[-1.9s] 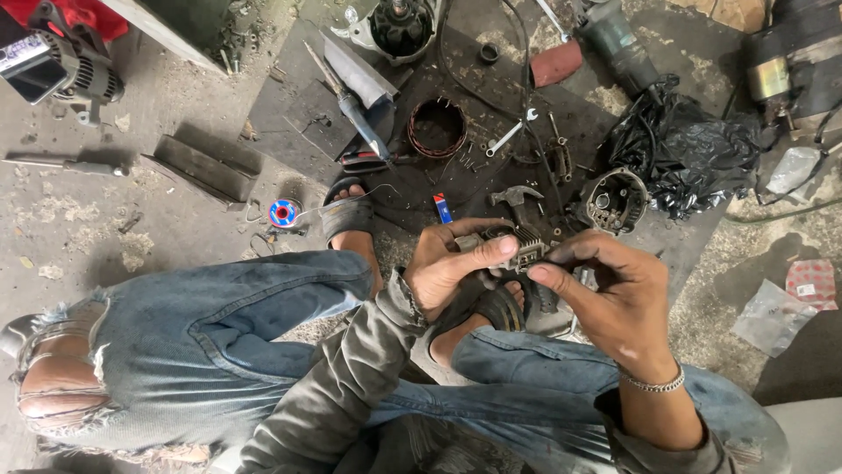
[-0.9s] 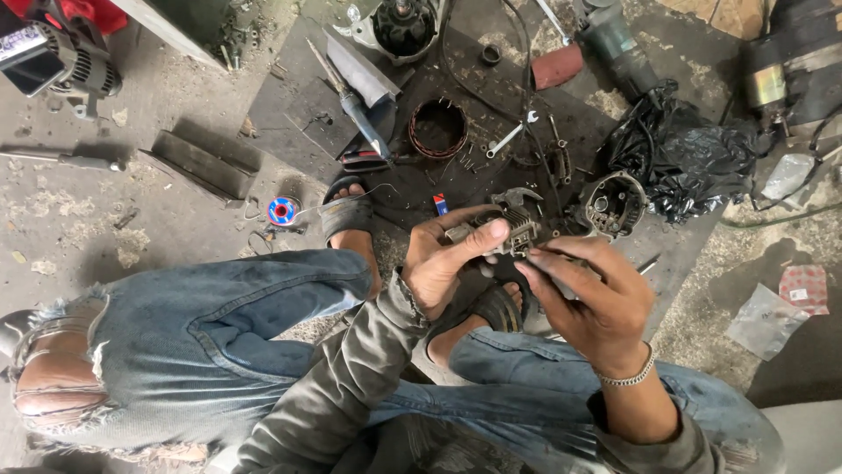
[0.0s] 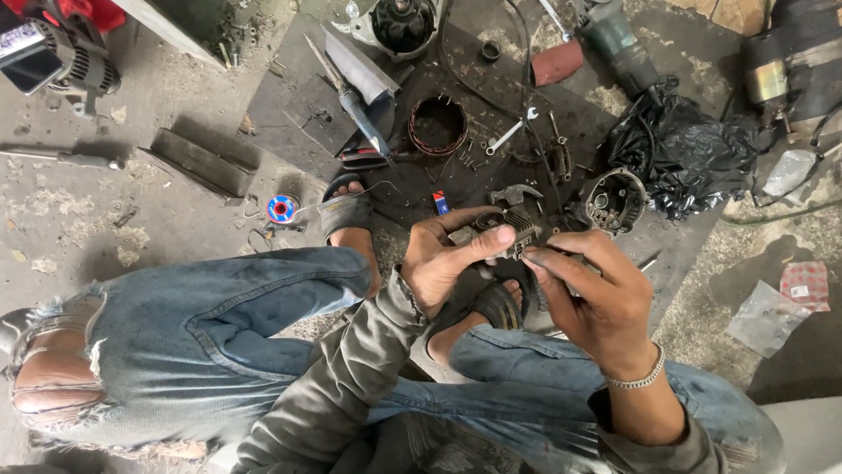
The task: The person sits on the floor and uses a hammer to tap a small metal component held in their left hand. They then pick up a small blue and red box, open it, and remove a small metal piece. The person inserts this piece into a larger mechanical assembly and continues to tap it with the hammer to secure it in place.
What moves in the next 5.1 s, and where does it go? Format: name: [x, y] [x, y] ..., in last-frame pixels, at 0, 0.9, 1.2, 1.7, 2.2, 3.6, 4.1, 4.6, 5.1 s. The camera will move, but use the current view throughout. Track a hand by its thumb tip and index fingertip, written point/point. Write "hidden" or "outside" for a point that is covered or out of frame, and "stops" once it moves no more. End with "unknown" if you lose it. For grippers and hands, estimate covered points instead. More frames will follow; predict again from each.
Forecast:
left hand: [512, 229]/[494, 211] [523, 239]/[497, 194] [523, 247]/[493, 193] [536, 258]/[493, 193] [528, 261]/[484, 189] [521, 238]/[516, 206] [536, 275]/[508, 191] [528, 259]/[486, 185] [497, 221]/[489, 212]
right hand: [537, 257]/[531, 256] [531, 252]/[541, 249] [533, 249]/[543, 248] [537, 249]/[547, 252] [533, 250]/[546, 255] [542, 268]/[555, 247] [539, 261]/[550, 242] [543, 252]/[540, 230] [509, 254]/[511, 249]

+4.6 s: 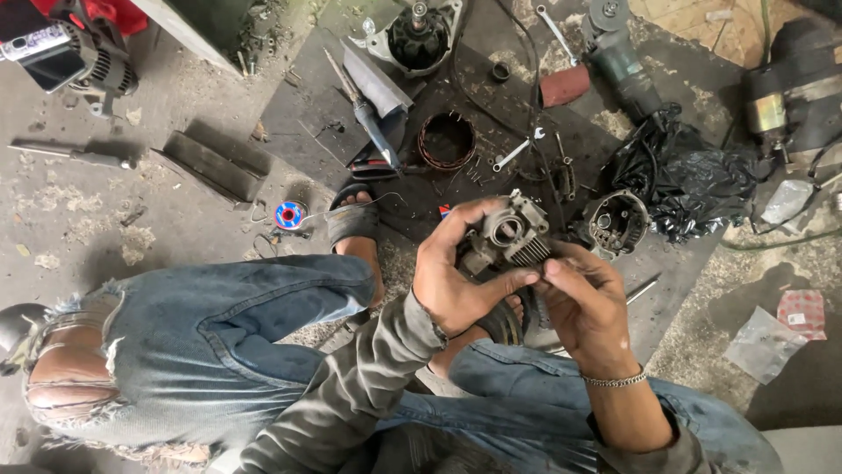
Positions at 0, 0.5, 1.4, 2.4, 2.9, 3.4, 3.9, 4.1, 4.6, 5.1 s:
finned metal alternator regulator with brush holder: [508, 237] [507, 244] [419, 300] [418, 248] [419, 268] [419, 236] [433, 232] [450, 219] [479, 216] [479, 228]
soldering iron with blue-grey handle: [363, 111] [363, 111] [363, 111] [363, 111] [363, 111] [363, 115] [465, 136] [582, 174] [623, 234] [631, 251]
left hand: [538, 273]/[500, 200] [505, 235]/[497, 226] [410, 282]/[439, 293] [430, 231]/[413, 259] [434, 256]/[430, 264] [428, 231]/[431, 228] [433, 225]/[438, 219] [452, 214]/[458, 192] [496, 207]/[484, 203] [484, 217]/[474, 212]
right hand: [550, 268]/[547, 246] [519, 267]/[520, 263] outside unknown

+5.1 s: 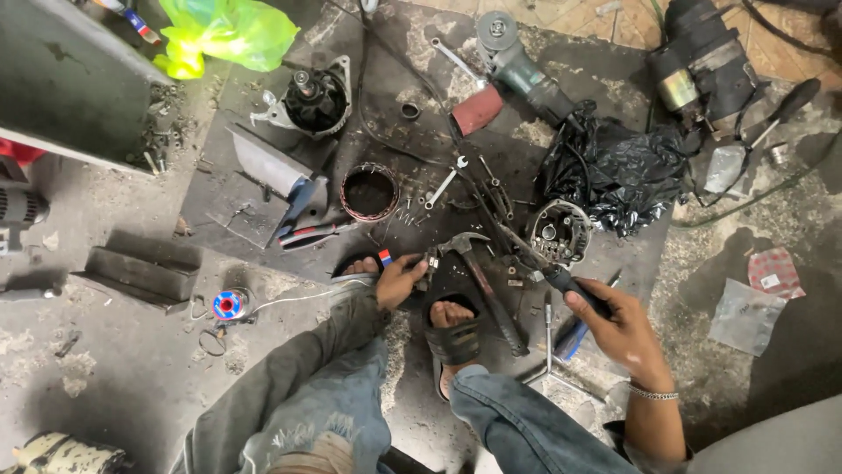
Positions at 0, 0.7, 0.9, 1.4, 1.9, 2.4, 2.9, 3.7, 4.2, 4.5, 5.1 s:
soldering iron with blue-grey handle: [555, 275] [527, 274] [510, 270] [498, 265] [493, 263] [497, 273] [497, 276] [450, 239] [459, 253] [465, 260] [485, 264]
left hand: [425, 257]/[418, 252] [427, 271]/[419, 262] [425, 272]/[417, 265] [427, 272]/[418, 266] [425, 271]/[417, 265] [369, 271]/[364, 260] [359, 287]/[363, 274] [436, 269]/[435, 271] [444, 297]/[442, 297] [444, 304]/[443, 305] [417, 255]/[434, 192]
right hand: [560, 297]/[563, 290] [533, 294]/[535, 286] [516, 292]/[517, 285] [502, 288]/[506, 281] [500, 283]/[506, 272] [513, 293]/[512, 280] [514, 297]/[516, 293] [444, 254]/[441, 253] [458, 266]/[456, 275] [466, 275]/[464, 281] [485, 274]/[481, 280]

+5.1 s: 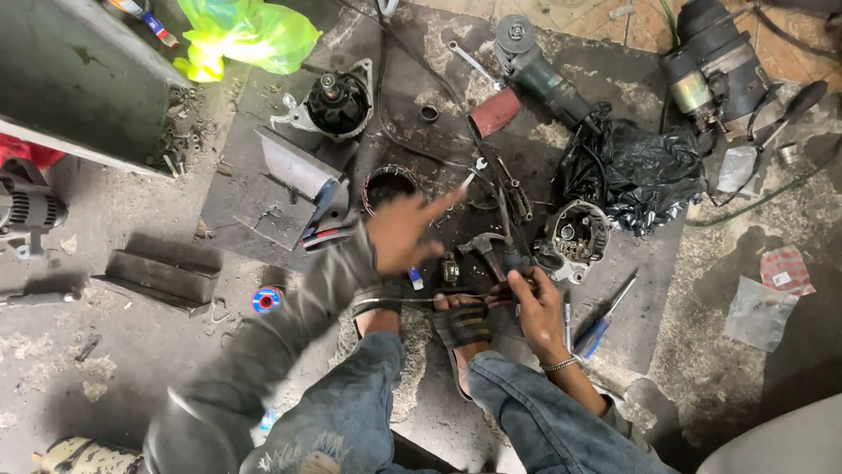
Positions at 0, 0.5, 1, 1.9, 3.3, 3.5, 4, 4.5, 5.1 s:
soldering iron with blue-grey handle: [513, 259] [523, 253] [529, 249] [524, 255] [511, 300] stops
left hand: [444, 252]/[461, 190] [469, 305]/[467, 274] [468, 295]/[465, 258] [463, 286]/[455, 299] [435, 278]/[432, 277] stops
right hand: [512, 270]/[506, 275] [525, 268]/[521, 277] [525, 258]/[517, 268] [519, 267]/[512, 274] [517, 314]/[522, 304] [516, 316]/[520, 306] stops

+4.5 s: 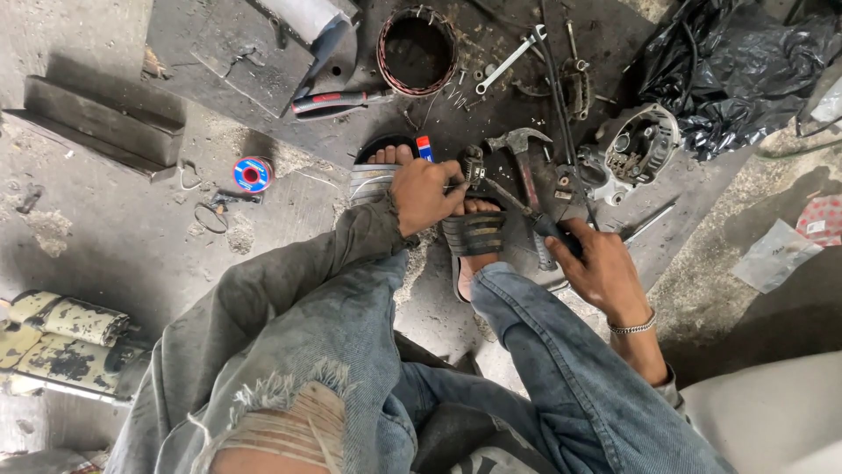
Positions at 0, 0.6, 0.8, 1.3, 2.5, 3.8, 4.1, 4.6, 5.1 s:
soldering iron with blue-grey handle: [543, 225] [543, 224] [543, 223] [542, 222] [538, 216] [536, 212] [535, 212] [529, 214] [528, 216]
right hand: [550, 248]/[554, 237] [548, 247]/[553, 235] [549, 247]/[554, 235] [550, 246]/[555, 235] [547, 242]/[556, 234] [546, 237]/[559, 245] [542, 240]/[557, 244] [534, 239]/[551, 240] [534, 242]/[549, 239]

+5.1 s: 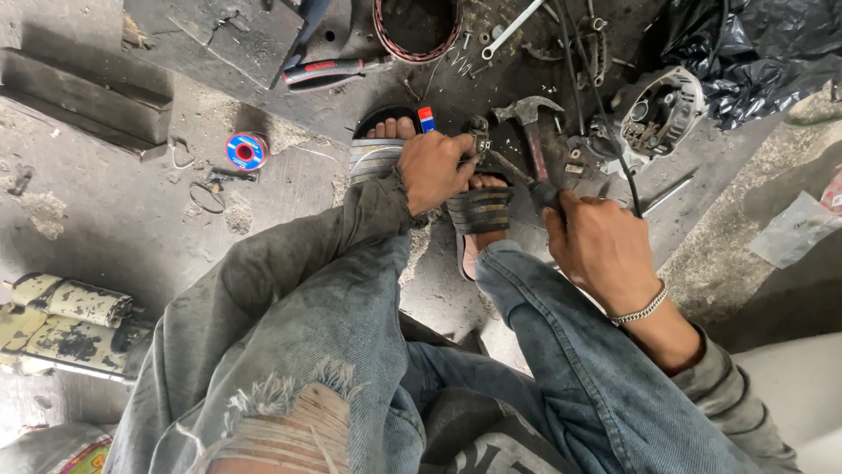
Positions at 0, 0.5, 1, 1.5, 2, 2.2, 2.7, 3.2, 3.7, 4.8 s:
soldering iron with blue-grey handle: [542, 194] [542, 193] [542, 194] [543, 193] [548, 188] [550, 188] [549, 187] [550, 186] [550, 184] [549, 173]
right hand: [548, 222]/[564, 218] [549, 223]/[563, 220] [550, 223]/[564, 220] [549, 221]/[563, 221] [554, 214]/[567, 219] [558, 211]/[570, 221] [561, 213]/[573, 222] [563, 214]/[577, 225] [563, 211]/[575, 217] [567, 201]/[574, 187]

